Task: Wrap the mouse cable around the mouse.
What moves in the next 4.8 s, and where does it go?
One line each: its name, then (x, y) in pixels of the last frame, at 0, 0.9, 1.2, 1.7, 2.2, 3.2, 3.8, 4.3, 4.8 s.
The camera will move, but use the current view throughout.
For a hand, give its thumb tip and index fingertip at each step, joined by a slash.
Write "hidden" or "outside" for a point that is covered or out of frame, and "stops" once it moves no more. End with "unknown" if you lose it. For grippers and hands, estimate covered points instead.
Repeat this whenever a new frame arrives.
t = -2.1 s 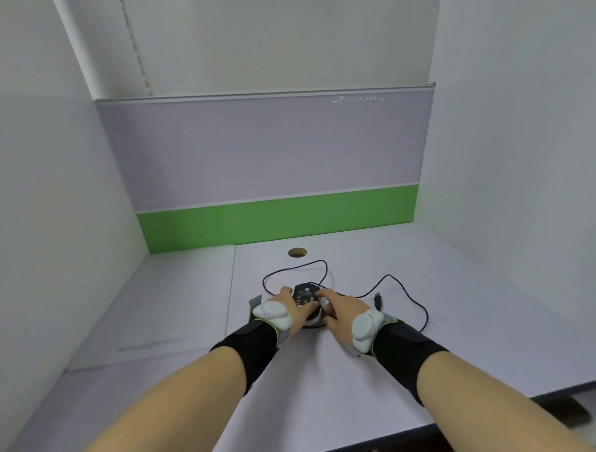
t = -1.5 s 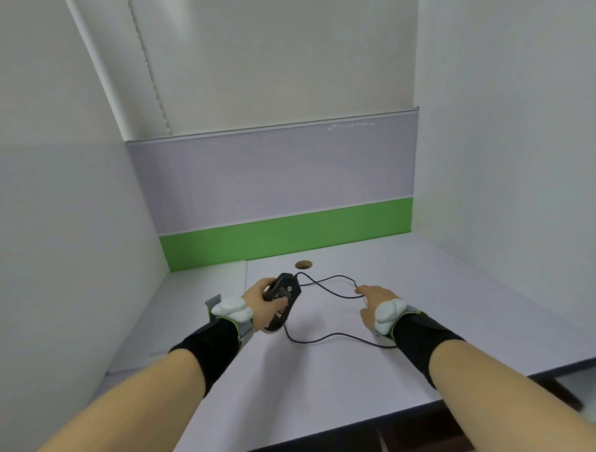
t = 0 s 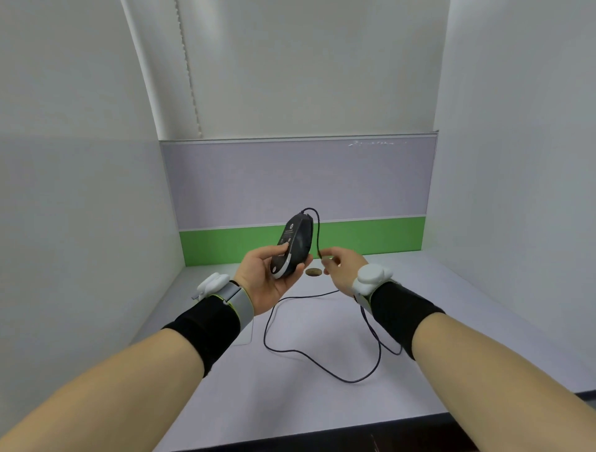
black wired mouse: (292, 245) (306, 287) (298, 267) (283, 249) (271, 260) (299, 249) (249, 232) (283, 260) (311, 260)
left hand: (293, 249)/(305, 249) (294, 288)/(304, 278) (289, 272)/(303, 264) (282, 255)/(270, 251) (272, 266)/(256, 251) (290, 255)/(298, 251) (252, 235)/(231, 234) (283, 262)/(273, 248) (302, 267)/(308, 254)
right hand: (327, 256)/(321, 251) (306, 260)/(314, 260) (319, 257)/(311, 260) (307, 278)/(300, 271) (310, 272)/(308, 275) (314, 246)/(311, 260) (328, 258)/(322, 263) (317, 233)/(311, 237) (331, 241)/(323, 247)

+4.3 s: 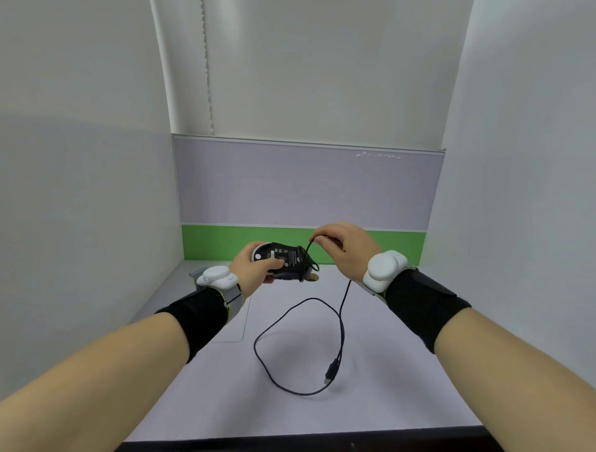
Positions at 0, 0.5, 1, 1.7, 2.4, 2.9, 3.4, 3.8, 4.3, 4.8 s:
black wired mouse: (281, 261) (309, 264) (299, 236) (285, 242) (313, 264) (302, 233) (295, 256) (312, 279) (321, 275) (310, 245)
left hand: (281, 262)/(273, 248) (300, 269)/(307, 257) (293, 241)/(297, 239) (287, 245)/(269, 234) (298, 259)/(309, 260) (293, 234)/(298, 236) (296, 253)/(282, 244) (308, 270)/(304, 266) (309, 270)/(326, 271) (304, 244)/(304, 247)
right hand: (318, 237)/(311, 241) (331, 247)/(322, 252) (321, 249)/(310, 250) (321, 246)/(313, 249) (328, 239)/(320, 243) (319, 253)/(315, 259) (326, 268)/(321, 274) (322, 261)/(322, 261) (328, 249)/(327, 249) (326, 271)/(321, 277)

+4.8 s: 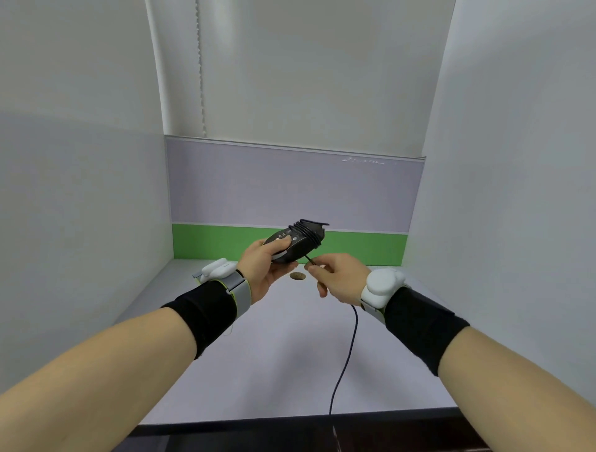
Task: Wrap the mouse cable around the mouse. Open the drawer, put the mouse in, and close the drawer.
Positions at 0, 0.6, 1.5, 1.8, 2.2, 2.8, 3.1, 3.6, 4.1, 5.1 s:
black wired mouse: (295, 241) (298, 280) (297, 249) (284, 262) (307, 291) (313, 257) (297, 262) (318, 312) (350, 314) outside
left hand: (290, 240)/(290, 243) (299, 276)/(293, 270) (293, 248)/(291, 248) (287, 261)/(273, 252) (304, 287)/(301, 280) (305, 257)/(310, 256) (297, 260)/(282, 254) (313, 307)/(313, 291) (338, 314)/(353, 310) outside
right hand: (310, 265)/(305, 271) (312, 272)/(310, 273) (313, 276)/(306, 279) (314, 281)/(310, 286) (316, 274)/(315, 275) (322, 274)/(315, 282) (318, 289)/(312, 294) (325, 302)/(323, 294) (358, 286)/(351, 283) outside

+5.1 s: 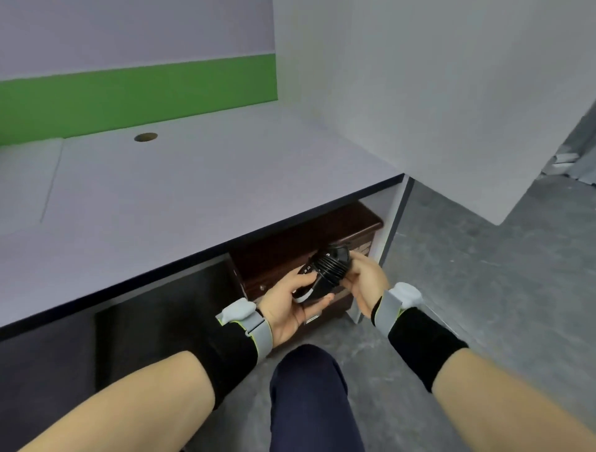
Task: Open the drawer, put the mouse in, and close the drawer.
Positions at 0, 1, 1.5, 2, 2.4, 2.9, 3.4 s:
black wired mouse: (322, 274) (286, 297) (314, 282) (324, 302) (333, 321) (330, 330) hidden
dark brown wooden drawer: (331, 271) (328, 283) (348, 315) (360, 326) (371, 343) (368, 340) (335, 303)
left hand: (316, 277)/(322, 268) (282, 300)/(287, 290) (312, 279)/(308, 271) (323, 301)/(318, 294) (336, 318)/(333, 316) (334, 312)/(315, 300) (307, 286)/(308, 259)
right hand: (346, 274)/(331, 261) (334, 269)/(323, 285) (337, 294)/(343, 308) (351, 312)/(350, 312) (360, 316)/(361, 318) (359, 311)/(353, 312) (338, 271)/(342, 271)

